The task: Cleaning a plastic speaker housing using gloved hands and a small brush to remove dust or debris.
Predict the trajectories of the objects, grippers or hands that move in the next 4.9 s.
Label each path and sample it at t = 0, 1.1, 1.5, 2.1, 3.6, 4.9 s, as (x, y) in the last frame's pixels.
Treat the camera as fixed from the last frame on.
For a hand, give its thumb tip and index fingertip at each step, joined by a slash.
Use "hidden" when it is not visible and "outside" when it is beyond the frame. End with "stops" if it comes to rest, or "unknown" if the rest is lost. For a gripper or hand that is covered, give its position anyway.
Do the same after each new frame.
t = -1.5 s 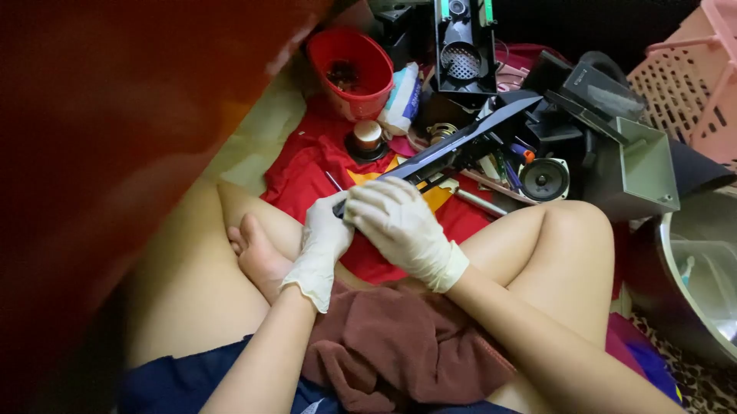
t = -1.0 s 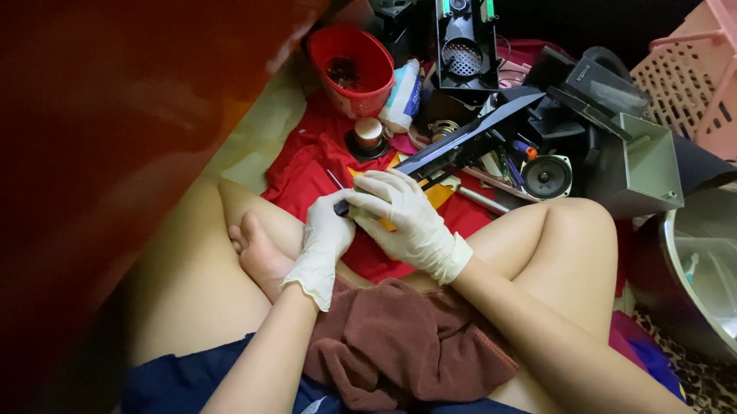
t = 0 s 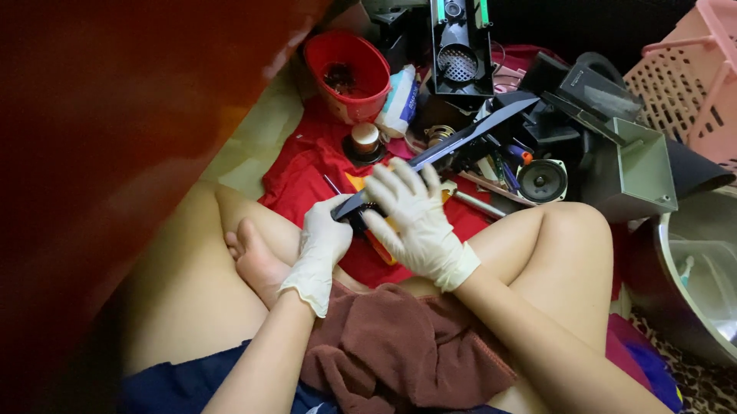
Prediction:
small pale yellow cleaning pad: hidden hidden hidden (411, 176) hidden (419, 159)
right hand: (364, 217)/(365, 180) (402, 156)/(405, 160) (399, 148)/(410, 157) (408, 202)/(415, 165) (487, 108)/(479, 109) (414, 161)/(411, 158)

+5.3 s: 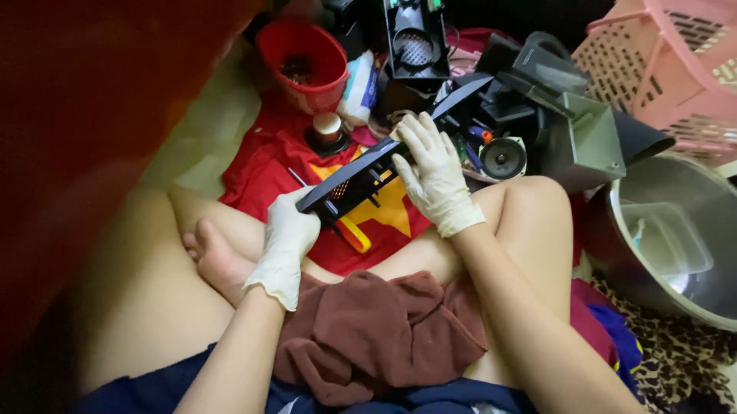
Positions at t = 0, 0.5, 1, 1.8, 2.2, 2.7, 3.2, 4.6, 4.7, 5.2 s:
small pale yellow cleaning pad: (400, 130) (393, 137) (387, 144) (381, 156) (375, 158) (377, 143) (394, 124) (388, 136) (388, 132) (384, 128)
right hand: (395, 157)/(399, 125) (391, 157)/(389, 134) (376, 186)/(385, 135) (381, 184)/(378, 143) (383, 178)/(370, 145) (374, 174)/(374, 135) (387, 158)/(390, 118) (374, 186)/(377, 138) (379, 176)/(379, 131) (383, 169)/(371, 133)

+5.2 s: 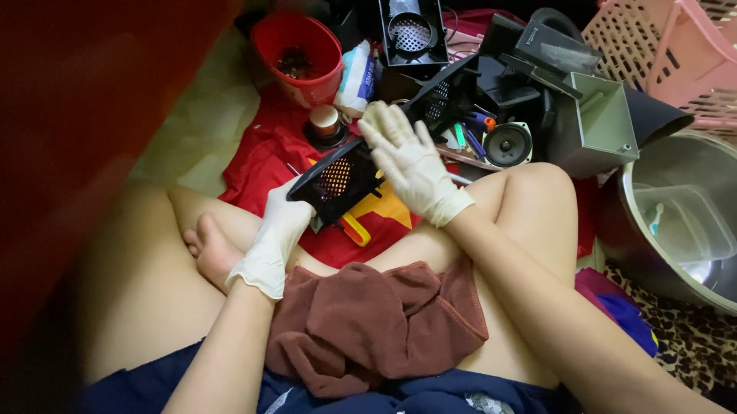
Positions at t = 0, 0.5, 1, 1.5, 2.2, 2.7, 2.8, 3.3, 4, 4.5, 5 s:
small pale yellow cleaning pad: (374, 114) (391, 104) (386, 104) (386, 106) (389, 109) (409, 97) (408, 97) (396, 108) (379, 118) (314, 191) (342, 158)
right hand: (375, 156)/(362, 120) (388, 139)/(382, 105) (381, 142)/(377, 105) (381, 142)/(378, 104) (385, 145)/(382, 110) (395, 133)/(404, 96) (395, 135)/(402, 98) (401, 142)/(391, 107) (382, 125)/(372, 115) (339, 207)/(319, 198) (363, 177)/(341, 170)

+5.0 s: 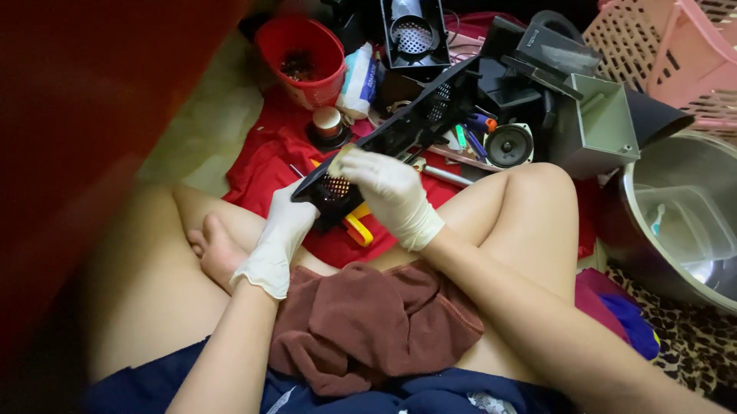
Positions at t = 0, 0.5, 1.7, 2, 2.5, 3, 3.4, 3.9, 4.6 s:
long black plastic speaker panel: (388, 136) (388, 138) (387, 138) (386, 137) (389, 137) (385, 138) (386, 139) (382, 136) (356, 88)
small pale yellow cleaning pad: (341, 160) (320, 187) (333, 164) (332, 166) (338, 161) (343, 165) (349, 163) (385, 143) (438, 114)
left hand: (317, 210)/(325, 195) (320, 209)/(324, 191) (317, 213)/(322, 194) (315, 213)/(322, 196) (320, 212)/(325, 199) (317, 212)/(323, 199) (317, 213)/(323, 199) (318, 206)/(316, 190) (317, 192)/(306, 178)
right hand: (361, 178)/(339, 171) (360, 201)/(312, 192) (371, 171)/(326, 165) (374, 174)/(325, 170) (369, 166)/(330, 164) (379, 173)/(336, 167) (385, 167)/(345, 161) (447, 127)/(436, 109) (440, 128)/(438, 113)

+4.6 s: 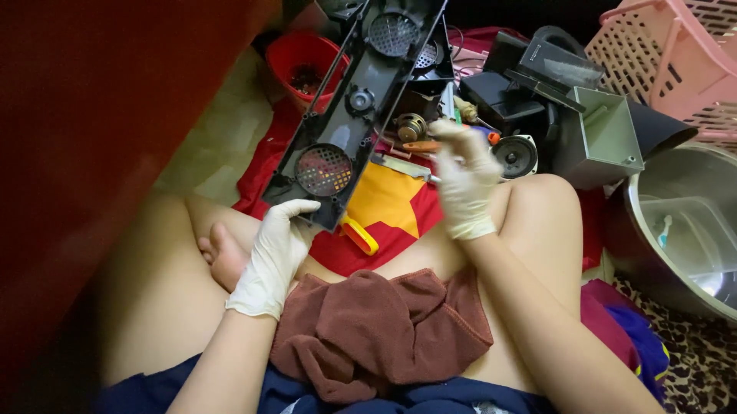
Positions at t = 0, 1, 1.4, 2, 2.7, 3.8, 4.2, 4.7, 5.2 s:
small pale yellow cleaning pad: (439, 129) (345, 189) (358, 173) (356, 175) (343, 190) (360, 176) stops
right hand: (440, 141)/(438, 128) (366, 195)/(350, 197) (376, 179)/(364, 180) (375, 182)/(360, 179) (363, 198)/(346, 197) (379, 181)/(364, 181) stops

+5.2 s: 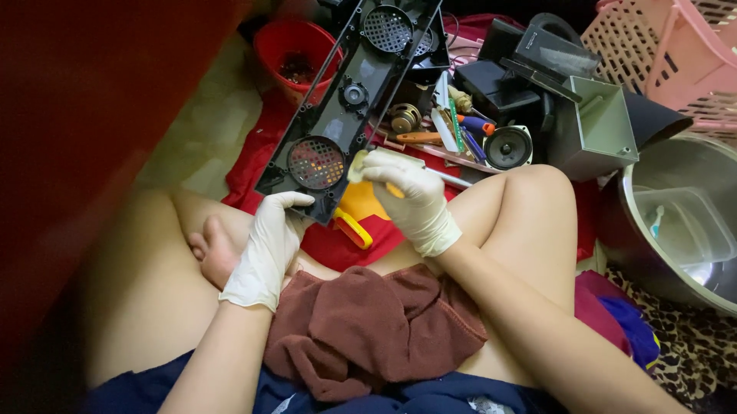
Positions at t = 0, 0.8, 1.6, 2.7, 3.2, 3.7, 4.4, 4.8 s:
small pale yellow cleaning pad: (357, 167) (360, 163) (355, 169) (341, 182) (344, 179) (359, 164) (361, 164) (352, 170)
right hand: (373, 172)/(360, 171) (376, 170)/(363, 169) (366, 174)/(355, 172) (358, 188)/(342, 190) (363, 183)/(345, 184) (374, 168)/(362, 171) (373, 169)/(364, 173) (363, 175)/(351, 173)

